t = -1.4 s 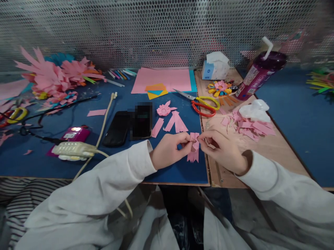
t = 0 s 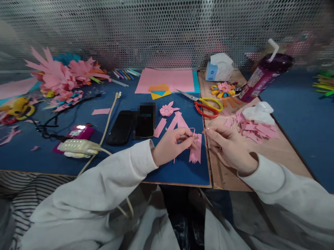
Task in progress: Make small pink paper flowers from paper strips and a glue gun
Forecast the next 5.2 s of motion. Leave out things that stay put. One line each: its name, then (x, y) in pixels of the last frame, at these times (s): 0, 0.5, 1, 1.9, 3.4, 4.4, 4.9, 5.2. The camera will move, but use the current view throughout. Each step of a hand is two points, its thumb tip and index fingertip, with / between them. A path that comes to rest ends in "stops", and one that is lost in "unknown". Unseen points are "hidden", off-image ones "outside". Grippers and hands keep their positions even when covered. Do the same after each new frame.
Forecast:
thin looped pink paper strip: (193, 132) (195, 133) (193, 131) (191, 130) (193, 131) (198, 138) stops
left hand: (196, 139)/(195, 141) (196, 137)/(195, 137) (194, 136)/(192, 137) (193, 135)/(191, 136) (195, 137)/(193, 140) (197, 146)/(198, 148) stops
right hand: (208, 130)/(206, 135) (204, 133)/(197, 138) (204, 134)/(198, 143) (204, 134)/(193, 136) (205, 132)/(198, 136) (201, 140)/(197, 140) stops

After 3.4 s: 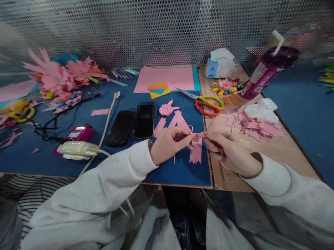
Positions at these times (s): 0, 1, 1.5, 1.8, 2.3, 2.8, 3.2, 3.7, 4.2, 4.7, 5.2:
thin looped pink paper strip: (193, 131) (198, 138) (199, 140) (199, 140) (199, 140) (199, 140) (200, 140) (200, 140) (197, 135) (196, 134) (199, 135)
left hand: (195, 137)/(193, 140) (197, 146)/(199, 148) (200, 148)/(200, 151) (200, 147)/(199, 150) (200, 147)/(199, 150) (200, 148)/(199, 151) (200, 148)/(200, 150) (201, 148)/(199, 151) (201, 145)/(198, 147) (200, 143)/(199, 147) (199, 141)/(201, 142)
right hand: (206, 131)/(198, 136) (201, 140)/(197, 140) (201, 141)/(199, 144) (200, 141)/(198, 142) (200, 141)/(198, 143) (200, 142)/(199, 143) (200, 141)/(198, 143) (200, 142)/(198, 144) (200, 140)/(198, 141) (210, 127)/(210, 136) (201, 139)/(200, 142)

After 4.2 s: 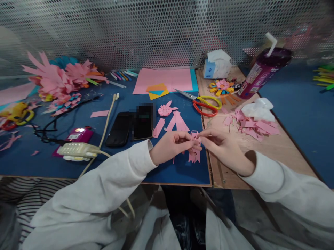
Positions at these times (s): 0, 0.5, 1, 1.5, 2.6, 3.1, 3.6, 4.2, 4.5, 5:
right hand: (198, 140)/(196, 140) (208, 127)/(208, 136) (199, 139)/(199, 141) (196, 146)/(199, 150) (200, 140)/(197, 141) (203, 139)/(202, 134) (202, 140)/(196, 139) (201, 141)/(197, 142) stops

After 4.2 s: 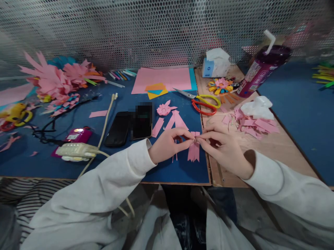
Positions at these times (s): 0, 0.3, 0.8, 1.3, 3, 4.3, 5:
thin looped pink paper strip: (196, 138) (196, 138) (196, 139) (197, 136) (196, 156) (197, 156) (184, 127)
left hand: (194, 142)/(195, 141) (194, 142)/(196, 141) (195, 142)/(196, 142) (194, 142)/(195, 142) (189, 162)/(194, 165) (189, 160)/(192, 163) (183, 126)/(182, 129)
right hand: (199, 139)/(196, 141) (199, 138)/(196, 141) (200, 141)/(198, 143) (211, 117)/(213, 119) unknown

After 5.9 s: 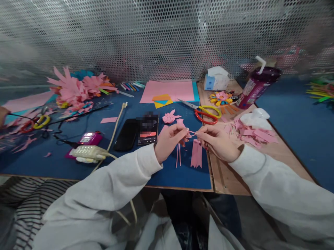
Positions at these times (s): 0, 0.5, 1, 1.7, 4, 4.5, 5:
thin looped pink paper strip: (192, 133) (191, 133) (192, 130) (192, 130) (198, 124) stops
right hand: (196, 133)/(200, 138) (195, 134)/(199, 139) (198, 130)/(201, 137) (198, 131)/(199, 136) (201, 127)/(202, 131) stops

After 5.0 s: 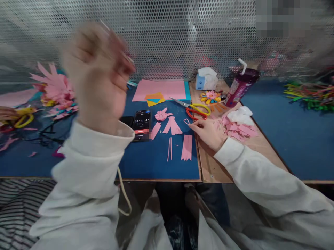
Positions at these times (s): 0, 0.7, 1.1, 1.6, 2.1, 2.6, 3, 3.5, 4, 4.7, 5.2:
thin looped pink paper strip: (186, 122) (182, 119) (180, 123) stops
thin straight pink paper strip: (169, 149) (169, 149) (169, 149) (169, 149) (168, 140) (175, 132) (177, 133) (177, 133) (179, 136) (183, 143) (184, 142)
left hand: (112, 38)/(114, 44) (170, 119)/(169, 120) (168, 127)/(171, 126) (169, 125)/(164, 129) (174, 124)/(173, 127) (180, 130)/(180, 134) (180, 132)/(181, 137) (180, 132)/(182, 137) (182, 135)/(182, 142) (183, 144)/(183, 149) (179, 144)/(182, 143)
right hand: (190, 124)/(191, 129) (184, 120)/(187, 124) (182, 125)/(182, 127) (168, 145)/(168, 141) (177, 130)/(177, 132) (191, 113)/(192, 115) (218, 101)/(218, 103) (220, 110)/(219, 110) (212, 113)/(214, 118) (188, 142)/(187, 145) (188, 145)/(188, 145)

